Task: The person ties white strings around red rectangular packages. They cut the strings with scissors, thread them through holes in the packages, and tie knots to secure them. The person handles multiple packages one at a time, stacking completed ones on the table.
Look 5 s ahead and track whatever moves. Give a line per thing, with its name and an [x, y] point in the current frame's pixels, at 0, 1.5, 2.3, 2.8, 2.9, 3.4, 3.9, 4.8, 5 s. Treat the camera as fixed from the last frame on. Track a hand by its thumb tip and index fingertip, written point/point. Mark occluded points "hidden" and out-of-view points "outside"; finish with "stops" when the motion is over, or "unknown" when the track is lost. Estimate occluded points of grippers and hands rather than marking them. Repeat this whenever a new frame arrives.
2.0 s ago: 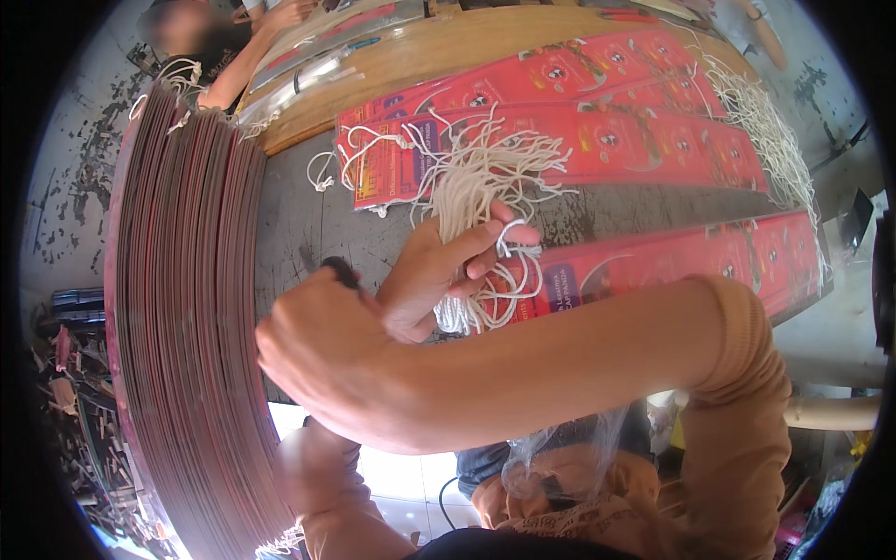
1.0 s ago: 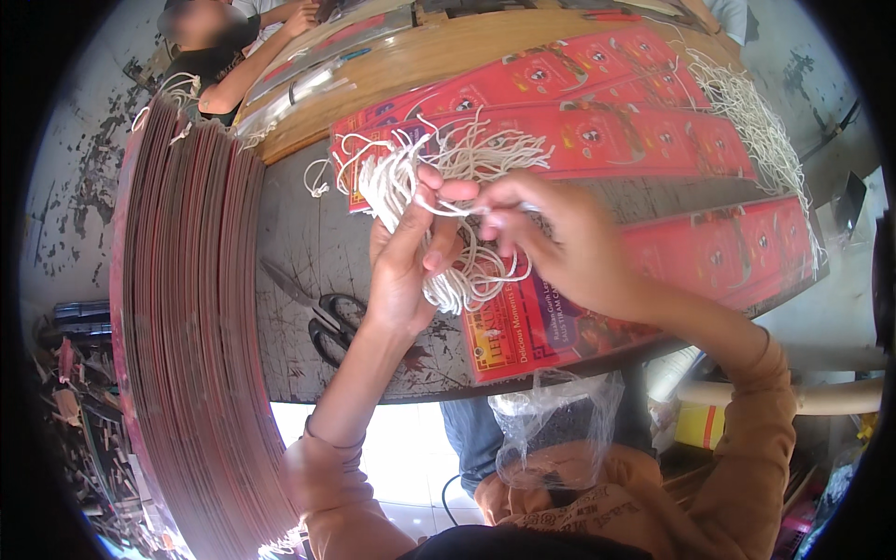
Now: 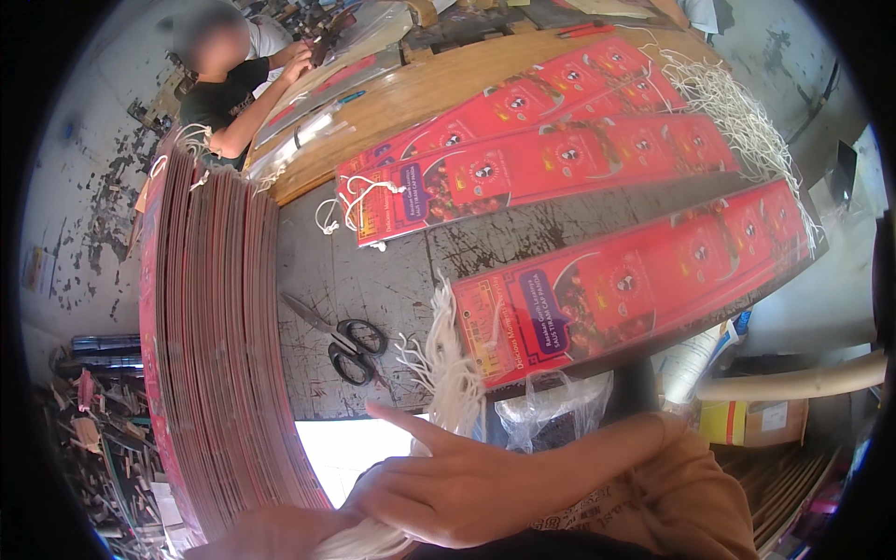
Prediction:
bundle of white strings: [451, 399] [691, 139] [705, 129] [687, 128] [680, 126] stops
long red package: [539, 165] [539, 165] [498, 121] [475, 128] stops
long red package: [641, 280] [641, 280] [641, 280] [641, 280] [641, 280] [632, 275] [625, 267] [615, 243] [589, 218]
white string: hidden hidden hidden hidden hidden hidden [704, 170] [584, 201] [576, 206]
left hand: outside [538, 218]/[534, 141] [475, 167]/[445, 112] [509, 215]/[503, 167] [512, 291]/[515, 227] [487, 306]/[492, 257] [486, 279]/[467, 250] [467, 230]/[453, 218] [453, 222]/[444, 195]
right hand: [399, 525]/[361, 488] [721, 145]/[686, 112] [731, 138]/[722, 117] [705, 159]/[695, 139] [693, 162]/[687, 146] [698, 138]/[694, 131] [708, 129]/[709, 123] [484, 281]/[485, 270] [483, 263]/[478, 254]

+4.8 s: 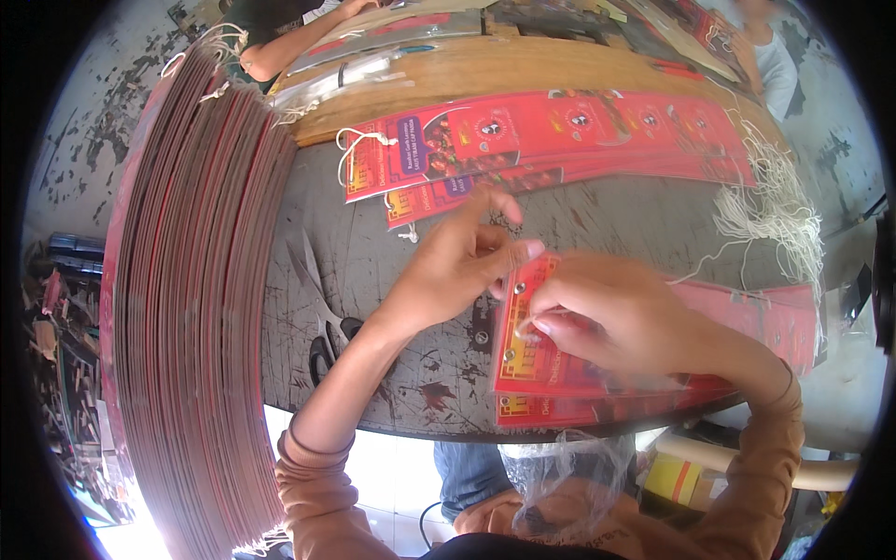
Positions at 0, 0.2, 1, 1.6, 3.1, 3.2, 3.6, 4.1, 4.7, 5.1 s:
long red package: [689, 322] [672, 288] [685, 306] [679, 309] [677, 329] [676, 328] [675, 330] [673, 324] [675, 336] [672, 331]
white string: [686, 276] [663, 269] [550, 281] [537, 332] [527, 393] [526, 391] [495, 353] [512, 376] [586, 278] [595, 312]
left hand: [532, 250]/[515, 228] [517, 235]/[508, 197] [492, 307]/[528, 235] [512, 348]/[550, 278] [484, 313]/[515, 291] [482, 303]/[509, 282] [377, 166]/[391, 164] [523, 326]/[523, 289] [506, 342]/[523, 286] [496, 317]/[523, 287]
right hand: [546, 323]/[553, 312] [539, 294]/[539, 284] [568, 295]/[577, 290] [550, 340]/[571, 331] [573, 400]/[590, 403] [575, 401]/[590, 404] [565, 391]/[586, 400] [550, 403]/[563, 390] [713, 102]/[710, 139] [677, 118]/[667, 127]

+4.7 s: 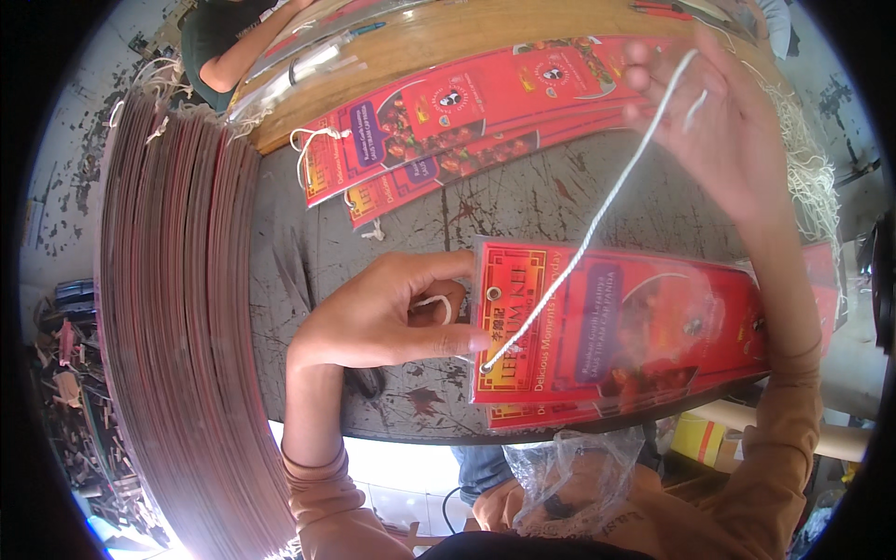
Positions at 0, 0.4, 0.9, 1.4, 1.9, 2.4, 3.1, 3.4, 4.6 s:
long red package: [683, 325] [679, 320] [679, 345] [680, 348] [700, 301] [700, 294] [698, 294] [698, 293] [690, 296]
white string: [567, 269] [583, 307] [529, 377] [531, 383] [532, 385] [532, 388] [530, 388] [530, 395] [516, 320]
left hand: [485, 346]/[501, 276] [469, 320]/[500, 279] [474, 296]/[491, 294] [474, 292]/[500, 287] [473, 289]/[496, 292] [477, 286]/[489, 295] [480, 284]/[492, 287] [470, 292]/[490, 290] [507, 300]/[505, 283]
right hand: [706, 34]/[709, 81] [663, 58]/[653, 70] [543, 270]/[535, 254] [536, 280]/[536, 262] [527, 284]/[539, 265] [531, 298]/[549, 290] [521, 308]/[530, 292] [516, 316]/[537, 301] [521, 342]/[512, 317]

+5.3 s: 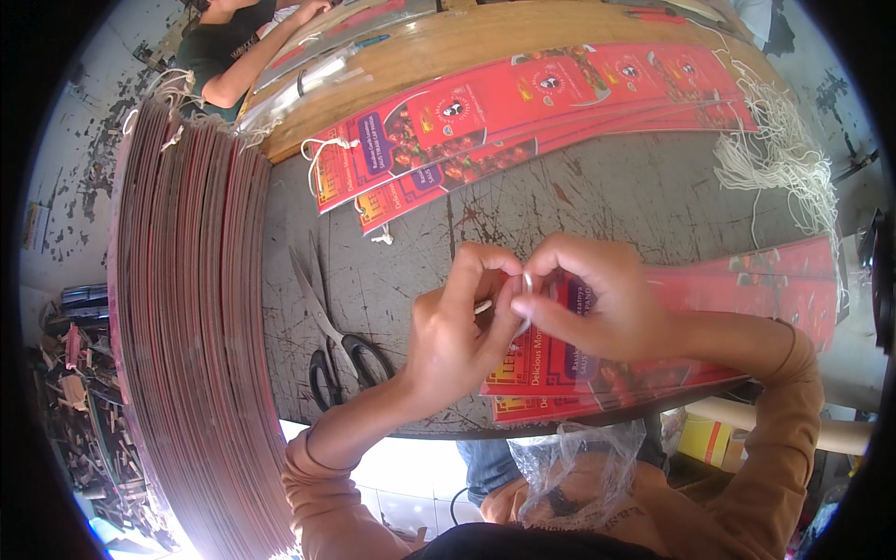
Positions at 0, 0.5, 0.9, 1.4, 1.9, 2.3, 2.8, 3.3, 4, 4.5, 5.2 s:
white string: [526, 311] [507, 329] [509, 324] [523, 315] [509, 284] [508, 345] [507, 349] [504, 336] [506, 329] [507, 325] [507, 321]
left hand: [514, 280]/[510, 262] [475, 269]/[502, 208] [489, 279]/[510, 221] [504, 293]/[526, 214] [523, 314]/[539, 265] [503, 302]/[525, 320] [503, 326]/[514, 359] [495, 300]/[487, 287] [499, 304]/[506, 281] [486, 291]/[497, 272] [484, 287]/[489, 260]
right hand: [524, 308]/[529, 285] [520, 284]/[514, 265] [524, 284]/[529, 260] [526, 275]/[536, 256] [563, 215]/[561, 220] [533, 405]/[529, 396] [512, 322]/[516, 314] [514, 279]/[519, 268] [520, 264]/[525, 255] [507, 288]/[520, 272] [515, 294]/[512, 278]

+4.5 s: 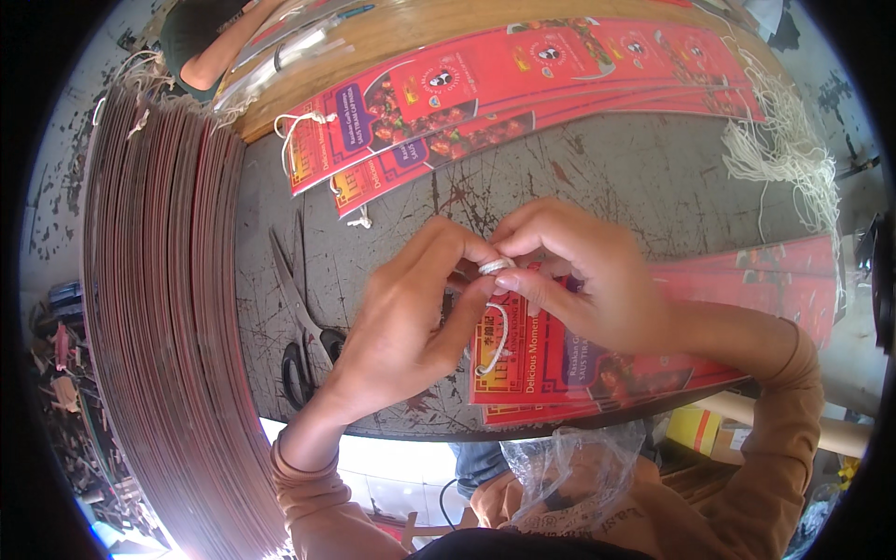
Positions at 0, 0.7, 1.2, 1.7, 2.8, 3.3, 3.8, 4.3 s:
long red package: [675, 294] [675, 294] [675, 294] [675, 294] [675, 294] [675, 294] [691, 336] [677, 335]
white string: [501, 322] [501, 318] [498, 314] [485, 303] [483, 304] [490, 286] [498, 258] [435, 290]
left hand: [477, 282]/[490, 261] [475, 278]/[481, 248] [492, 279]/[485, 254] [450, 256]/[440, 243] [451, 301]/[452, 275] [493, 305]/[489, 254] [491, 269]/[475, 253] [430, 208]/[444, 235]
right hand: [501, 280]/[517, 262] [511, 288]/[508, 269] [517, 265]/[506, 258] [516, 276]/[496, 232] [512, 289]/[499, 226] [520, 284]/[521, 209] [535, 221]/[533, 185] [726, 304]/[735, 266]

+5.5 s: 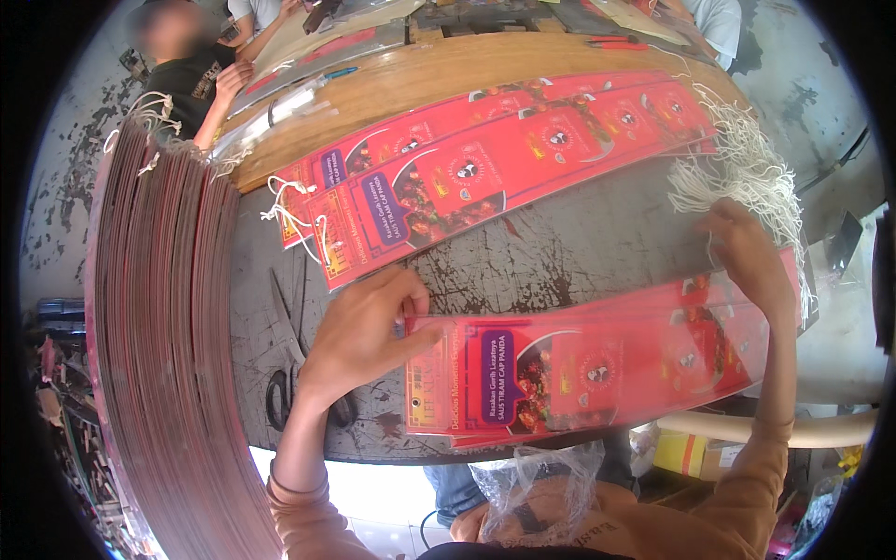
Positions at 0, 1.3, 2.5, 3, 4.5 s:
long red package: [609, 364] [622, 317] stops
white string: [711, 246] [607, 281] [490, 326] [479, 345] [429, 315]
left hand: [440, 329]/[417, 307] [454, 319]/[463, 252] [445, 341]/[464, 290] [447, 344]/[470, 294] [261, 272]/[257, 204]
right hand: [722, 245]/[710, 231] [484, 307]/[489, 297] [500, 330]/[503, 318] [511, 364]/[504, 346] [493, 351]/[481, 328]

